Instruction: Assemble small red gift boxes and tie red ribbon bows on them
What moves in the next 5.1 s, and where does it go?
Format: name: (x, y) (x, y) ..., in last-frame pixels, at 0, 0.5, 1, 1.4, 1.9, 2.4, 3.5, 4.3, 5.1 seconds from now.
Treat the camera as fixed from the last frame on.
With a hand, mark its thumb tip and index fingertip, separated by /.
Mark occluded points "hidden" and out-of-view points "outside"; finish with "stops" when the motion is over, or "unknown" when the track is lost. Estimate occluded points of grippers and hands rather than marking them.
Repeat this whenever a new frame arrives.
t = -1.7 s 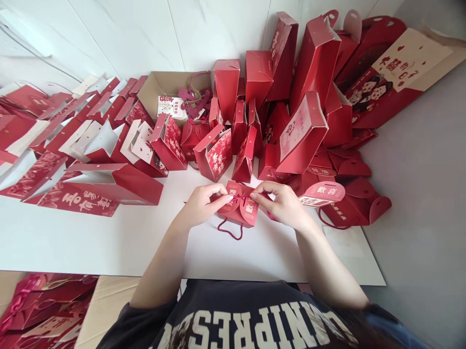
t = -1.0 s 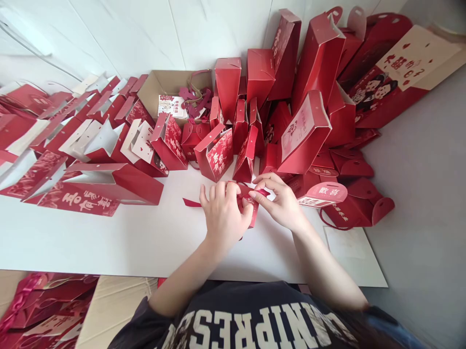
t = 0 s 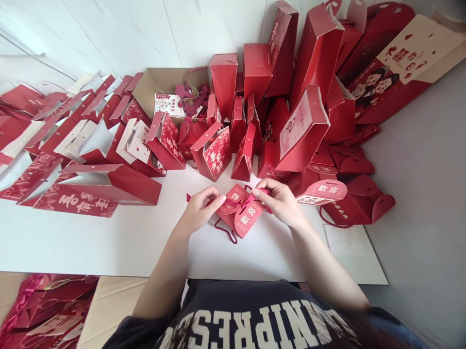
red satin ribbon: (242, 204) (235, 203) (233, 201) (234, 201) (234, 201) (234, 200) (230, 199) (234, 217) (240, 214)
left hand: (224, 197)/(218, 205) (213, 203)/(202, 217) (218, 202)/(209, 215) (218, 203)/(210, 214) (217, 203)/(209, 213) (213, 202)/(205, 216) (168, 199)/(168, 204) (247, 237)/(243, 192) (255, 228)/(241, 188)
right hand: (253, 191)/(258, 196) (251, 189)/(257, 196) (249, 192)/(256, 204) (250, 191)/(255, 202) (252, 190)/(256, 200) (251, 193)/(257, 201) (275, 192)/(279, 191) (247, 210)/(244, 210) (251, 203)/(249, 206)

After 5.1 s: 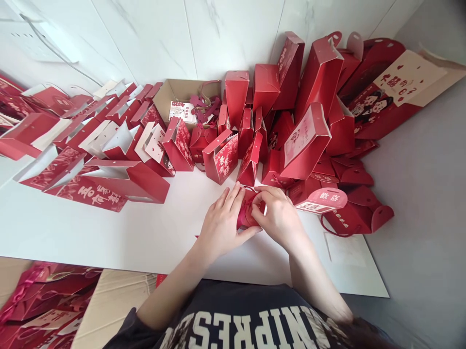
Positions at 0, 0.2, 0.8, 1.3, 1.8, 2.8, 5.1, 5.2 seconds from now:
small red gift box with cord handles: (246, 209) (247, 208) (250, 212) (249, 212) (248, 212) (247, 212) (255, 203) (255, 203)
red satin ribbon: (245, 213) (245, 213) (244, 217) (244, 224) (243, 223) (241, 220) (170, 179) (222, 200)
left hand: (259, 228)/(248, 189) (258, 226)/(246, 189) (240, 204)/(250, 200) (248, 207)/(244, 208) (247, 205)/(246, 208) (249, 208)/(246, 206) (196, 192)/(195, 176) (219, 205)/(224, 190)
right hand: (256, 204)/(254, 206) (254, 204)/(250, 204) (256, 202)/(254, 202) (255, 206)/(252, 203) (255, 205)/(252, 204) (254, 201)/(252, 201) (304, 188)/(294, 190) (273, 204)/(261, 198)

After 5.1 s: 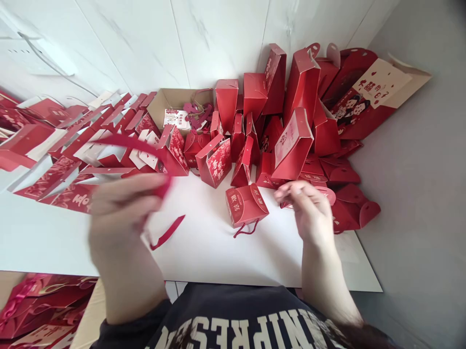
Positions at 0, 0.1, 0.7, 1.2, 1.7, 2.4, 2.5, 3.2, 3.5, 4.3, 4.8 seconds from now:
red satin ribbon: (162, 184) (213, 203) (236, 216) (218, 231) (217, 229) (220, 225) (220, 225) (224, 229) (226, 229) (203, 227) (224, 210)
left hand: (187, 196)/(187, 181) (211, 207)/(215, 194) (241, 219)/(244, 210) (237, 206)/(234, 218) (233, 203)/(230, 214) (237, 204)/(234, 213) (236, 203)/(233, 208) (246, 192)/(243, 201) (247, 192)/(244, 192) (214, 205)/(214, 208) (214, 215)/(223, 212)
right hand: (291, 189)/(282, 191) (262, 205)/(251, 199) (242, 215)/(243, 215) (254, 204)/(253, 208) (249, 201)/(243, 197) (260, 192)/(256, 196) (263, 192)/(260, 195) (259, 196)/(256, 190) (258, 195)/(254, 196) (252, 199)/(247, 199) (252, 200)/(247, 200)

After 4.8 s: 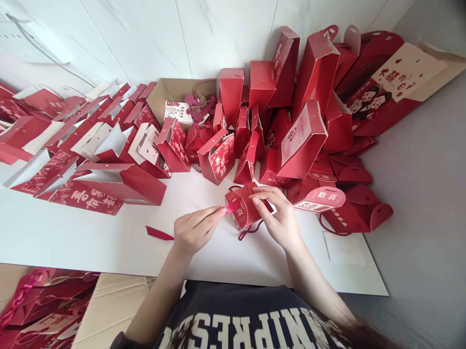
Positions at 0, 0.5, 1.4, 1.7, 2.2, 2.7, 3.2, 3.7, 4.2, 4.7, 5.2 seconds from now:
small red gift box with cord handles: (245, 207) (245, 206) (245, 206) (242, 207) (241, 208) (242, 209) (245, 208) (250, 208) (250, 209) (255, 212) (255, 212)
red satin ribbon: (227, 209) (228, 210) (226, 211) (232, 210) (235, 205) (234, 206) (231, 213) (233, 197) (248, 201) (257, 193) (252, 194)
left hand: (216, 214)/(226, 212) (215, 215)/(224, 213) (216, 214)/(223, 212) (224, 212)/(234, 209) (226, 213)/(235, 211) (225, 214)/(235, 211) (230, 219)/(235, 209) (249, 192)/(251, 191) (244, 200)/(251, 200) (257, 192)/(252, 202) (251, 194)/(245, 202)
right hand: (256, 200)/(251, 200) (255, 200)/(250, 200) (254, 203)/(247, 198) (251, 208)/(242, 197) (246, 199)/(241, 199) (244, 195)/(242, 199) (250, 185)/(249, 192) (263, 189)/(257, 188) (263, 203)/(259, 188) (273, 190)/(262, 183) (272, 191)/(261, 184)

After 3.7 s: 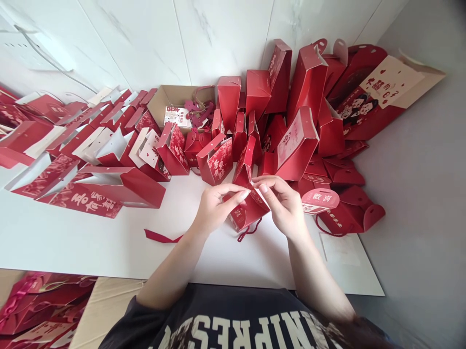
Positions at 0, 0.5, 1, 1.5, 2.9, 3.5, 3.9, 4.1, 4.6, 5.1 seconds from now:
small red gift box with cord handles: (248, 209) (248, 210) (252, 213) (252, 213) (250, 218) (250, 217) (250, 219) (249, 218) (250, 220) (243, 211)
red satin ribbon: (232, 199) (246, 202) (254, 195) (250, 196) (250, 202) (246, 200) (247, 202) (247, 199) (245, 200) (280, 199)
left hand: (247, 193)/(248, 193) (241, 202)/(249, 202) (255, 193)/(249, 203) (249, 196)/(243, 204) (251, 202)/(249, 210) (247, 197)/(240, 205) (247, 198)/(242, 207) (247, 196)/(243, 205) (262, 202)/(253, 198) (257, 216)/(258, 196)
right hand: (259, 190)/(254, 190) (260, 204)/(256, 190) (269, 192)/(259, 185) (269, 193)/(258, 186) (265, 198)/(256, 199) (267, 196)/(258, 191) (267, 195)/(257, 191) (265, 198)/(256, 192) (265, 196)/(263, 202) (350, 193)/(342, 197)

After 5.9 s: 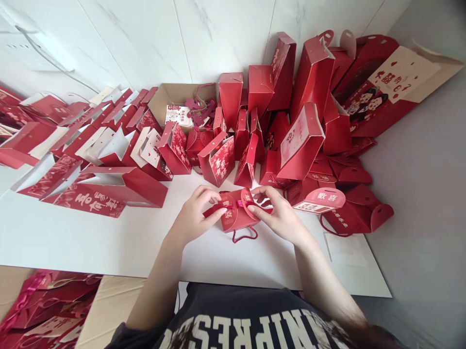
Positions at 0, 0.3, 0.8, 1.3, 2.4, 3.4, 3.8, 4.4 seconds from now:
small red gift box with cord handles: (238, 210) (238, 210) (238, 205) (242, 203) (243, 204) (236, 194) stops
red satin ribbon: (239, 204) (238, 205) (228, 208) (239, 202) (241, 197) (253, 174) (245, 142) (250, 130)
left hand: (223, 208)/(221, 202) (221, 205)/(221, 210) (224, 198)/(220, 212) (222, 214)/(227, 204) (229, 195)/(226, 207) (239, 163)/(252, 162) (246, 133)/(242, 98) (247, 126)/(247, 128)
right hand: (251, 205)/(253, 197) (248, 209)/(253, 211) (262, 199)/(266, 200) (265, 192)/(266, 192) (255, 192)/(257, 191) (253, 187)/(247, 183) (261, 142)/(257, 146) (281, 126)/(269, 138)

